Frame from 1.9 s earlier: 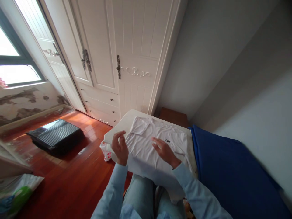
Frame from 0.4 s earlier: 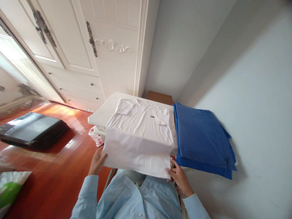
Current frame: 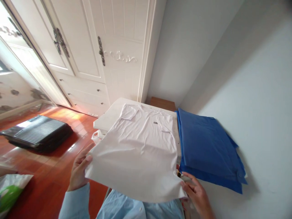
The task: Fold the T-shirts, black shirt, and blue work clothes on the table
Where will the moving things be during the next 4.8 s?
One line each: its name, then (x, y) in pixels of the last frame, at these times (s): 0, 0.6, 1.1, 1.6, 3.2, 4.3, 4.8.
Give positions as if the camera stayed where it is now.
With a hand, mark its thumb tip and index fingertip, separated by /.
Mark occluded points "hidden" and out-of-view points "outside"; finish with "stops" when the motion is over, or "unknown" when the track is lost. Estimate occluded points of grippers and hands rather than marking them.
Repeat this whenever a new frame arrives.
white T-shirt: (139, 152) (147, 124) (149, 120) (147, 120) (142, 121) (140, 125) (140, 125)
left hand: (94, 155)/(93, 142) (110, 99)/(109, 97) (132, 111)/(128, 110) (134, 116)/(132, 112) unknown
right hand: (181, 182)/(181, 177) (195, 115)/(192, 115) (168, 111)/(169, 111) (166, 125)/(166, 120) (171, 132)/(172, 129) (169, 132)/(169, 130) (161, 128)/(162, 124)

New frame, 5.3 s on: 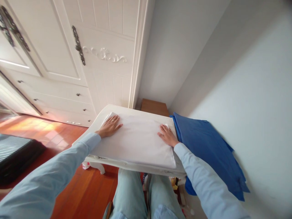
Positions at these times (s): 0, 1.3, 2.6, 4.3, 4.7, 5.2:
white T-shirt: (136, 140) (136, 140) (136, 140) (219, 138) (249, 168) (206, 151)
left hand: (121, 125)/(119, 118) (135, 158)/(133, 153) (162, 160)/(162, 159) (169, 127)/(168, 122) (196, 118)/(193, 114) (189, 106)/(187, 106)
right hand: (158, 133)/(159, 126) (158, 144)/(154, 145) (182, 161)/(173, 166) (268, 119)/(259, 117) outside (232, 176)/(225, 176)

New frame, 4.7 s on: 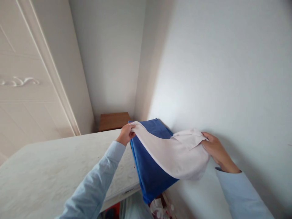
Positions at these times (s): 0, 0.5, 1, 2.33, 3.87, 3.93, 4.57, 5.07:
white T-shirt: (176, 154) (154, 152) stops
left hand: (137, 126)/(135, 123) (136, 114)/(134, 115) (132, 125)/(131, 122) (149, 167)/(148, 154) unknown
right hand: (200, 140)/(195, 137) (174, 164)/(173, 166) (176, 162)/(174, 165) (141, 127)/(141, 124) (186, 186)/(184, 198) (187, 188)/(184, 200) (211, 197)/(197, 194) (215, 205)/(200, 201)

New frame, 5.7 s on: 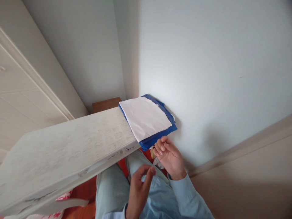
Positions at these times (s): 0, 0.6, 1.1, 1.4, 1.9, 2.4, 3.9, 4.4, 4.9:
white T-shirt: (144, 117) (144, 117) (144, 117) (144, 117) (144, 117) (144, 117) (144, 117) (126, 107) (91, 139)
left hand: (154, 168)/(155, 173) (154, 153)/(151, 147) (153, 150)/(152, 150) (152, 151)/(152, 153) (151, 152)/(150, 149) (149, 153)/(149, 156) (152, 136)/(153, 131) (98, 116)/(101, 114) (17, 193)/(33, 191)
right hand: (166, 143)/(164, 142) (160, 149)/(159, 144) (158, 147)/(157, 143) (158, 148)/(157, 143) (157, 149)/(155, 143) (153, 151)/(150, 145) unknown

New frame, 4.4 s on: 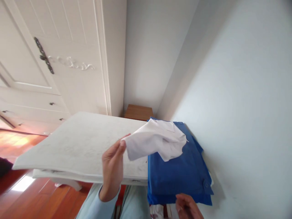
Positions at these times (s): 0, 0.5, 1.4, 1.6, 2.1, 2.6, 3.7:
white T-shirt: (156, 139) (109, 154) (59, 173) (88, 102) (40, 168) (43, 176) (71, 152)
left hand: (124, 140)/(129, 137) (33, 183)/(46, 182) outside outside outside outside unknown

